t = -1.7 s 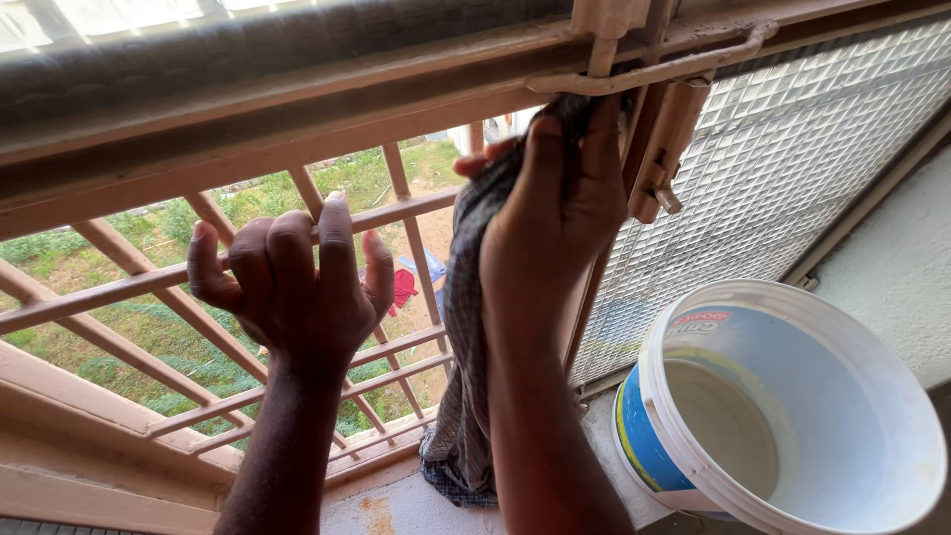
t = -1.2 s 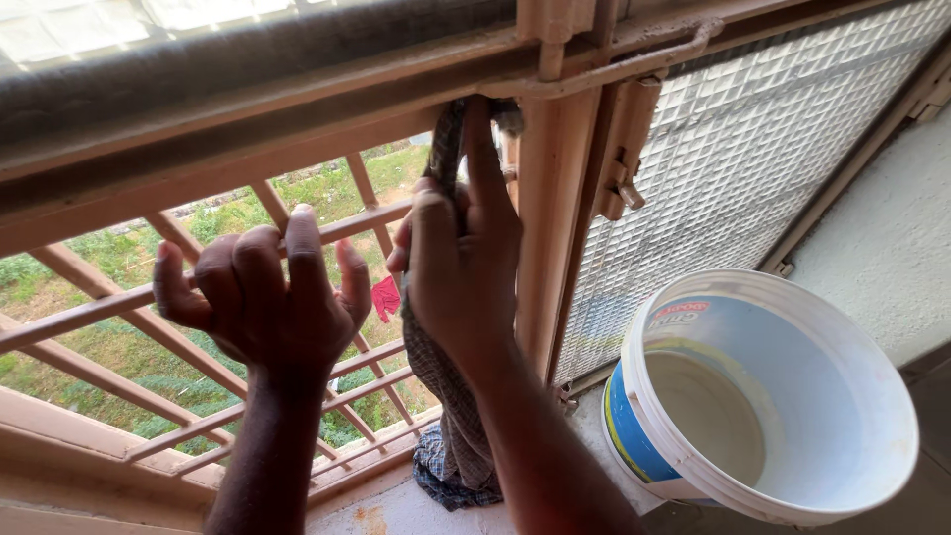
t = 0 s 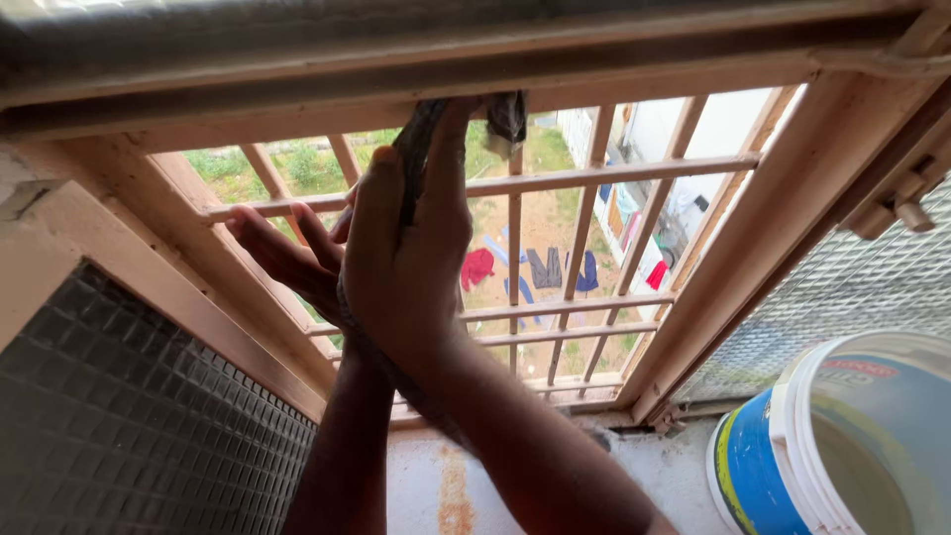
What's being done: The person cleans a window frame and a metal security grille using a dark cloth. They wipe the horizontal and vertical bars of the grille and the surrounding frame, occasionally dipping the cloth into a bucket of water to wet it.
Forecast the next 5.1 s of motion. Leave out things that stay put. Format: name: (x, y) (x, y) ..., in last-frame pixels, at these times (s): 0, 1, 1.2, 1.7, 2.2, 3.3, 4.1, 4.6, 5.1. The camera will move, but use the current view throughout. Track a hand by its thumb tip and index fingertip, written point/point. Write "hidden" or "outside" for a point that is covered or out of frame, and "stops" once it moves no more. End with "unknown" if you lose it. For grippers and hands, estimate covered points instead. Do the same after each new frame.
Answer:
dark checkered cloth: (389, 349) (488, 412) (518, 432) (582, 385) (535, 410) (477, 344) (513, 351) (453, 342) (380, 344)
left hand: (378, 214)/(294, 208) (387, 230)/(295, 214) (388, 234)/(292, 215) (385, 241)/(294, 218) (396, 241)/(307, 216) (393, 240)/(304, 211) (388, 244)/(313, 217) (388, 240)/(319, 212) (392, 250)/(324, 219)
right hand: (399, 170)/(468, 102) (522, 242)/(514, 237) (595, 250)/(584, 244) (689, 176)/(720, 132) (613, 139)/(636, 101) (476, 164)/(450, 125) (641, 125)/(637, 106) (544, 118)/(539, 88) (468, 207)/(471, 162)

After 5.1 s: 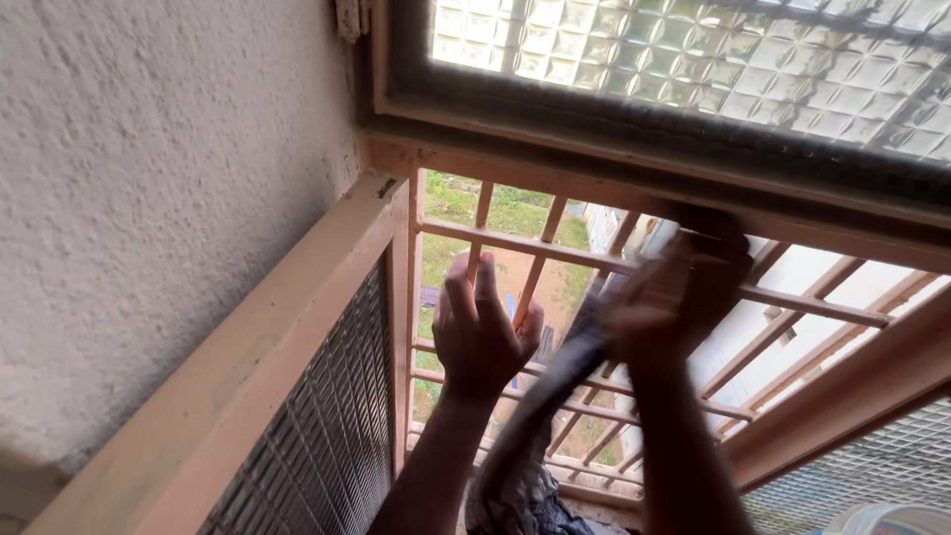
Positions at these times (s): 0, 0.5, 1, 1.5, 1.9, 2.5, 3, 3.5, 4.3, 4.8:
dark checkered cloth: (547, 394) (577, 411) (691, 432) (776, 441) (799, 508) (741, 519) outside outside (585, 471) (464, 408)
left hand: (526, 299)/(484, 255) (514, 287)/(480, 253) (513, 287)/(488, 257) (510, 291)/(485, 261) (513, 284)/(478, 254) (686, 514)/(685, 530) (731, 495)/(718, 506) (839, 534)/(847, 492) (512, 216)/(487, 202) (497, 211)/(488, 215)
right hand: (667, 292)/(702, 260) (622, 251)/(640, 222) (735, 259)/(750, 224) (935, 283)/(944, 273) (890, 431)/(890, 400) (843, 483)/(859, 463) outside/(759, 517) (830, 513)/(815, 495) (741, 435)/(795, 436) unknown

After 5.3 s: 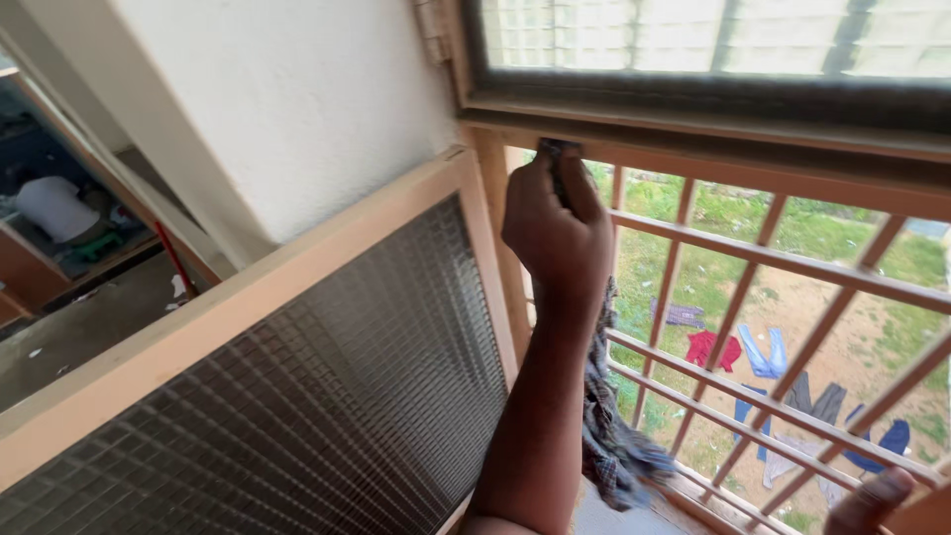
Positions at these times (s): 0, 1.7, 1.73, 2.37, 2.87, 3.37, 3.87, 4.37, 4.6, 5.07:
dark checkered cloth: (602, 379) (655, 364) (643, 356) (589, 359) (610, 356) (660, 382) (835, 360) outside (868, 501) outside
left hand: (568, 159)/(567, 161) (623, 160)/(626, 151) (596, 158)/(603, 152) (510, 156)/(511, 148) (590, 186)/(591, 166) (658, 207)/(656, 182) outside outside outside outside

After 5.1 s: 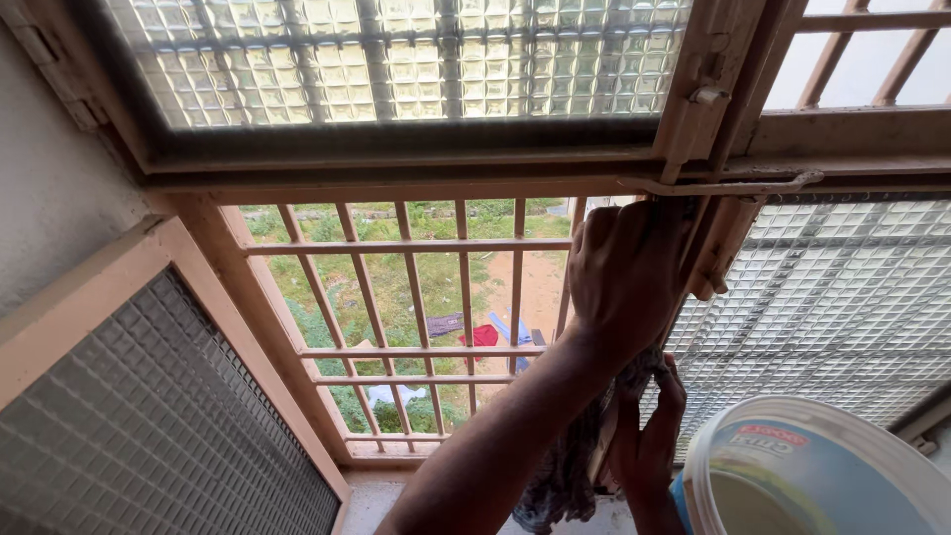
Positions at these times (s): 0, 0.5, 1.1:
dark checkered cloth: (587, 424) (573, 397) (522, 361)
left hand: (675, 230)/(674, 205) (616, 219)/(619, 193) (489, 210)/(477, 181)

